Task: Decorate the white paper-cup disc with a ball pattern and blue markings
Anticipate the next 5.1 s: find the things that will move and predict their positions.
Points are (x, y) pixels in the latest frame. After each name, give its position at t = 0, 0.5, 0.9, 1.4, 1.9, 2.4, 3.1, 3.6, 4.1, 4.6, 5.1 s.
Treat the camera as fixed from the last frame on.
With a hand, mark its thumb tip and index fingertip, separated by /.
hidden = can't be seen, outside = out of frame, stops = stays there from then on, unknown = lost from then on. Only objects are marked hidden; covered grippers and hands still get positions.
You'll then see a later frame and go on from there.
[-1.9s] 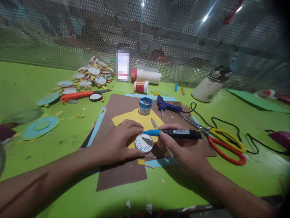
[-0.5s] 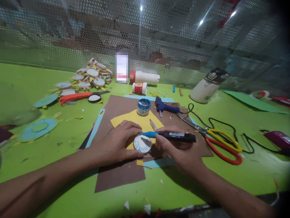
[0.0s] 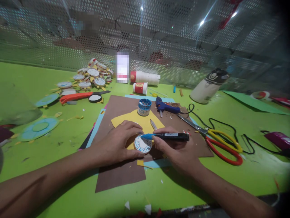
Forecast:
black marker with blue tip: (166, 137) (168, 136) (169, 138) (165, 140) (164, 140) (171, 136) (165, 138) (165, 139) (166, 141) (165, 145) (170, 139)
right hand: (152, 137)/(153, 137) (156, 136)/(156, 134) (156, 137)/(157, 138) (151, 141)/(152, 139) (151, 141)/(151, 140) (156, 136)/(157, 136) (152, 140)/(153, 139) (153, 139)/(153, 139) (154, 143)/(155, 140) (154, 145)/(152, 144) (157, 140)/(157, 138)

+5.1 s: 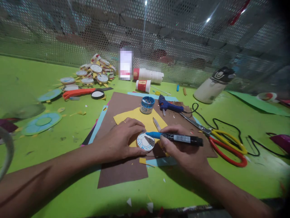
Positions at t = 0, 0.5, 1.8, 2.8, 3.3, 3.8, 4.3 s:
black marker with blue tip: (174, 138) (173, 142) (179, 141) (170, 142) (170, 142) (175, 142) (172, 142)
right hand: (160, 138)/(160, 136) (161, 142)/(158, 139) (165, 140)/(163, 136) (158, 140)/(157, 140) (157, 141)/(157, 142) stops

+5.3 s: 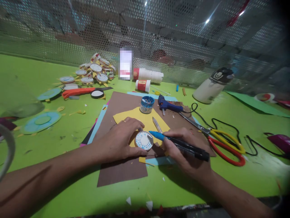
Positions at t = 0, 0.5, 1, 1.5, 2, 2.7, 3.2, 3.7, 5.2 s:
black marker with blue tip: (179, 145) (174, 144) (172, 147) (174, 146) (178, 145) (170, 144) (170, 145) (170, 142) (173, 142)
right hand: (165, 141)/(165, 139) (161, 141)/(160, 142) (158, 145)/(158, 145) (162, 143)/(161, 143) (164, 141)/(163, 142) (157, 143)/(156, 142) (156, 144)/(155, 143) (157, 138)/(157, 141) (159, 140)/(158, 141)

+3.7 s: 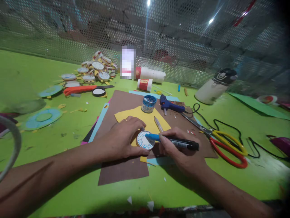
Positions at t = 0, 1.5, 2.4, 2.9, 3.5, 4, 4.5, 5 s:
black marker with blue tip: (172, 142) (174, 141) (180, 141) (175, 141) (203, 139) (227, 120) (209, 108) (180, 73)
left hand: (147, 152)/(145, 133) (147, 152)/(145, 134) (148, 152)/(145, 133) (147, 151)/(145, 134) (148, 151)/(145, 133) (148, 151)/(145, 131) (144, 145)/(145, 129) (144, 145)/(147, 134)
right hand: (159, 138)/(159, 141) (161, 139)/(160, 140) (166, 138)/(166, 141) (161, 139)/(161, 140) (179, 131)/(178, 128) (179, 120)/(175, 111) (181, 108)/(183, 101) (166, 78)/(167, 76)

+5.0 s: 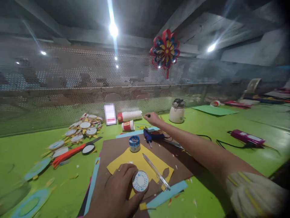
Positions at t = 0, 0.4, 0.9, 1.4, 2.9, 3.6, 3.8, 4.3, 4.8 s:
black marker with blue tip: (147, 116) (141, 129) (134, 130) (149, 109) (152, 111) stops
small blue paint jar: (135, 144) (135, 144) (134, 144) (149, 118) stops
clear white pen: (156, 171) (156, 171) (156, 171) (156, 171) (157, 166) (173, 154) (171, 160) (178, 153) (193, 132)
left hand: (141, 188)/(141, 174) (140, 189)/(141, 174) (140, 190)/(140, 176) (138, 188)/(140, 172) (143, 189)/(141, 172) (125, 190)/(132, 170) (126, 177)/(129, 165) (117, 160)/(120, 156) (116, 147)/(114, 143)
right hand: (142, 117)/(143, 115) (135, 127)/(136, 128) (132, 139)/(132, 136) (147, 114)/(148, 112) (156, 163)/(157, 167) (163, 152)/(158, 148) (161, 157)/(155, 153) (167, 146)/(160, 142) (182, 126)/(174, 131)

